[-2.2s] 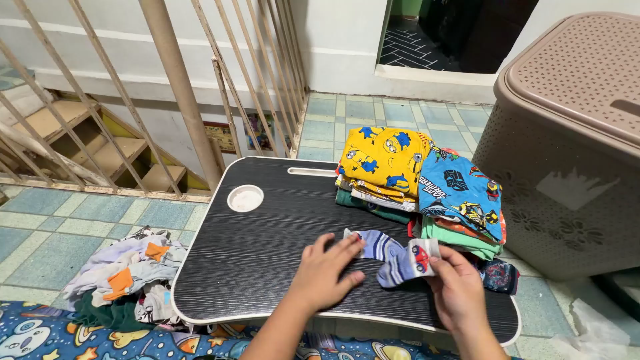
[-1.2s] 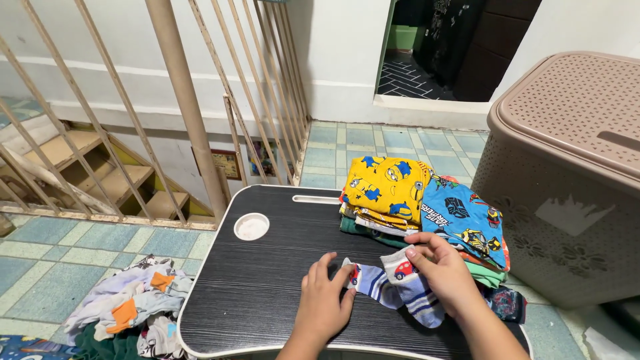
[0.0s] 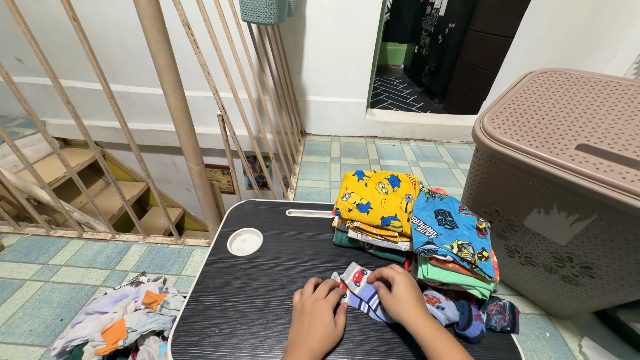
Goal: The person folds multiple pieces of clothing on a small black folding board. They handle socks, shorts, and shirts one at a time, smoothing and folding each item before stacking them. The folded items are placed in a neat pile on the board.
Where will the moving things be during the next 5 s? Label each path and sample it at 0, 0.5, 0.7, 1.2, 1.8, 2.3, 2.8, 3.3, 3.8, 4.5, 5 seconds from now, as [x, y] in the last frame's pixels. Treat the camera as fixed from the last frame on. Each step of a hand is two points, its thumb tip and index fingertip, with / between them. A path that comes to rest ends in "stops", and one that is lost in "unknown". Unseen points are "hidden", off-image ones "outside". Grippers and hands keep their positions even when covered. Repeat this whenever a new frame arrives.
blue striped sock with red car: [366, 288] [362, 291] [358, 291] [364, 291] [363, 292] [358, 296] [361, 292] [361, 306] [360, 298] stops
blue striped sock with red car: [352, 298] [376, 313] [372, 313] [358, 303] hidden hidden hidden hidden hidden hidden hidden
left hand: [345, 306]/[343, 290] [345, 309]/[340, 285] [347, 308]/[340, 283] [348, 310]/[342, 290] [346, 309]/[352, 290] [342, 309]/[335, 282] [348, 298]/[343, 278] [353, 313]/[350, 287] [353, 302]/[354, 286] [354, 312]/[345, 303] [356, 319]/[348, 301]
right hand: [374, 286]/[372, 278] [371, 276]/[358, 270] [377, 296]/[367, 292] [370, 279]/[364, 278] [382, 307]/[369, 299] [381, 316]/[374, 303] [378, 329]/[373, 316] [370, 349]/[366, 325] [365, 317]/[376, 313] [363, 320]/[363, 297] [363, 300]/[369, 304]

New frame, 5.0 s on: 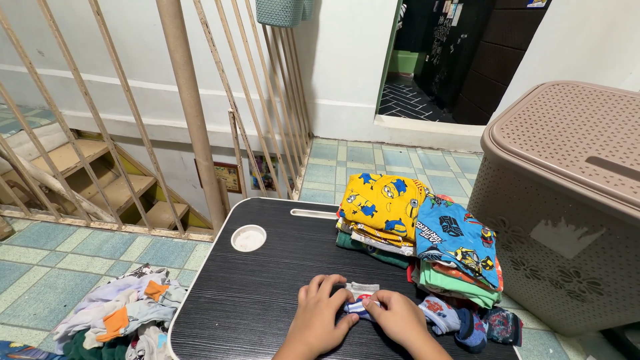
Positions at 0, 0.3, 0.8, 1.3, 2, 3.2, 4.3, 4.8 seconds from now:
blue striped sock with red car: [360, 300] [359, 301] [362, 308] [358, 314] [358, 311] [350, 310] [357, 308] [354, 312]
left hand: [357, 320]/[349, 302] [353, 315]/[344, 309] [357, 310]/[352, 287] [354, 315]/[350, 305] [350, 307]/[353, 300] [345, 314]/[343, 300] [349, 317]/[337, 321] [358, 319]/[350, 293]
right hand: [365, 303]/[370, 307] [365, 307]/[356, 283] [361, 321]/[362, 286] [361, 320]/[370, 310] [358, 312]/[366, 303] [368, 319]/[363, 301] [367, 321]/[376, 316] [354, 332]/[361, 297]

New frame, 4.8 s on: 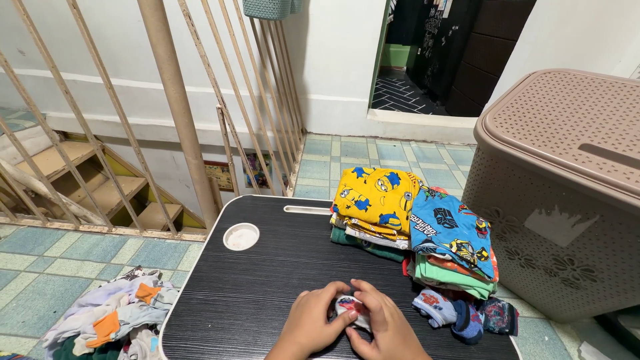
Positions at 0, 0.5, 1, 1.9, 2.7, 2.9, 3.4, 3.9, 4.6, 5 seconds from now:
blue striped sock with red car: [351, 309] [362, 309] [443, 305] [458, 309] [463, 305] stops
gray shark-print pants with orange cuffs: [130, 313] [130, 313] [130, 313] [130, 313] [130, 313] [130, 313] [130, 313] [135, 306] [160, 210] [366, 210]
left hand: [355, 316]/[346, 290] [353, 302]/[335, 269] [351, 302]/[334, 275] [351, 307]/[336, 281] [337, 303]/[328, 277] [307, 301]/[298, 270] [198, 274]/[204, 257] [165, 318]/[175, 297] [133, 169]/[142, 152] [279, 102]/[301, 82]
right hand: [351, 329]/[357, 294] [358, 317]/[361, 289] [451, 323]/[450, 301] [448, 316]/[498, 299] [357, 330]/[377, 282] [355, 322]/[375, 275] [357, 317]/[369, 272] [338, 315]/[347, 280] [333, 317]/[342, 283] [331, 297]/[334, 264]

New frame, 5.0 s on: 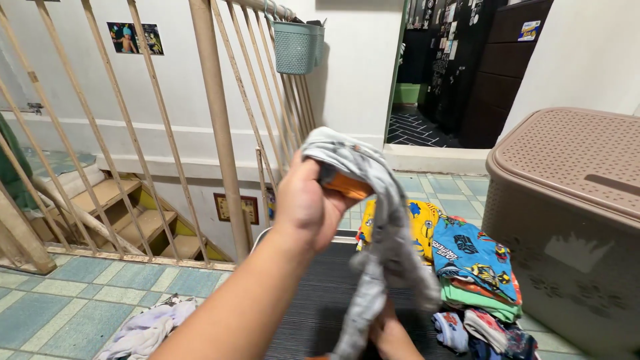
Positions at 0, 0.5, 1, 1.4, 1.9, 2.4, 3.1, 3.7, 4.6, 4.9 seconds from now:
gray shark-print pants with orange cuffs: [388, 225] [435, 280] [424, 314] [430, 298] [437, 265] [449, 222] [446, 250] [448, 218] [366, 220] [379, 181]
left hand: [318, 151]/[333, 135] [300, 223]/[306, 217] [429, 302]/[402, 251] [402, 253]/[393, 228] [399, 194]/[373, 183] [439, 123]/[392, 116] [429, 156]/[403, 153] [404, 194]/[404, 189] [340, 228]/[343, 219] [339, 229]/[337, 212]
right hand: [358, 315]/[358, 286] [464, 280]/[450, 256] [409, 275]/[418, 255] [426, 241]/[424, 221] [455, 197]/[449, 181] [471, 125]/[484, 114] [448, 145]/[439, 115] [477, 97]/[481, 87] [413, 141]/[420, 130] [445, 150]/[454, 127]

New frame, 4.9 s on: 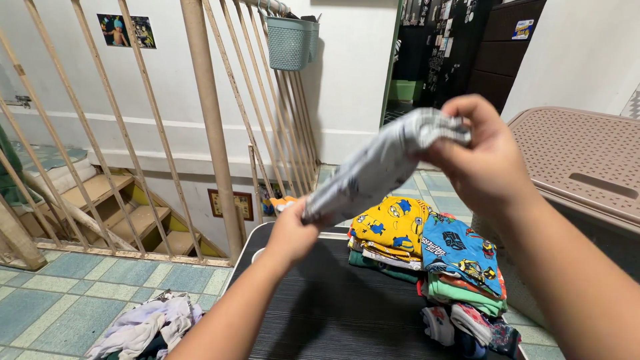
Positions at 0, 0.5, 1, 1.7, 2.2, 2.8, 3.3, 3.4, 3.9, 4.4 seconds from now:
gray shark-print pants with orange cuffs: [365, 175] [339, 320] [358, 332] [349, 319] [337, 320] [341, 320] [341, 319] [341, 319] [338, 316] [345, 318]
left hand: [329, 222]/[328, 206] [318, 357]/[330, 346] [324, 339]/[321, 314] [274, 328]/[278, 312] [245, 319]/[229, 310] [250, 289]/[226, 287] [247, 288]/[246, 281] [249, 293]/[253, 282] [246, 307]/[241, 265] [359, 323]/[354, 284]
right hand: [431, 145]/[441, 123] [407, 342]/[399, 312] [455, 328]/[426, 320] [424, 305]/[440, 310] [425, 317]/[419, 305] [428, 325]/[422, 316] [427, 325]/[421, 315] [427, 322]/[422, 314] [429, 320]/[422, 313] [435, 319]/[424, 306]

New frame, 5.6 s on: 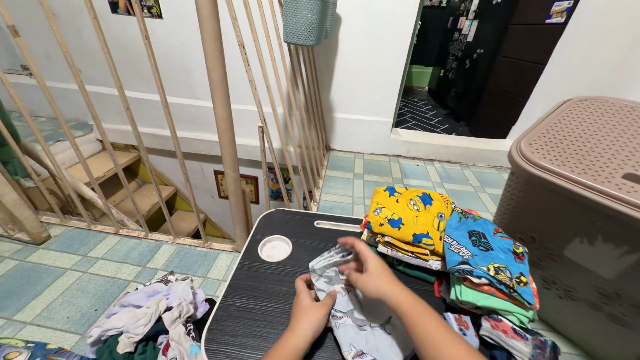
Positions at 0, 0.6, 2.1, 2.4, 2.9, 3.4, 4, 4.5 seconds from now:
gray shark-print pants with orange cuffs: [352, 312] [344, 304] [364, 322] [354, 317] [348, 313] stops
white garment with dark print: [182, 340] [182, 340] [182, 340] [182, 340] [182, 340] [182, 340] [185, 310] [236, 251]
left hand: [336, 290]/[317, 278] [336, 291]/[326, 262] [352, 307]/[341, 274] [368, 323]/[360, 290] [325, 299]/[318, 273] [203, 297]/[187, 285] [184, 311]/[179, 300] [237, 231]/[224, 222]
right hand: [345, 274]/[338, 242] [339, 318]/[336, 279] [382, 316]/[378, 291] [361, 327]/[369, 292] [385, 333]/[392, 296] [383, 324]/[389, 291] [380, 323]/[386, 287] [376, 323]/[382, 288]

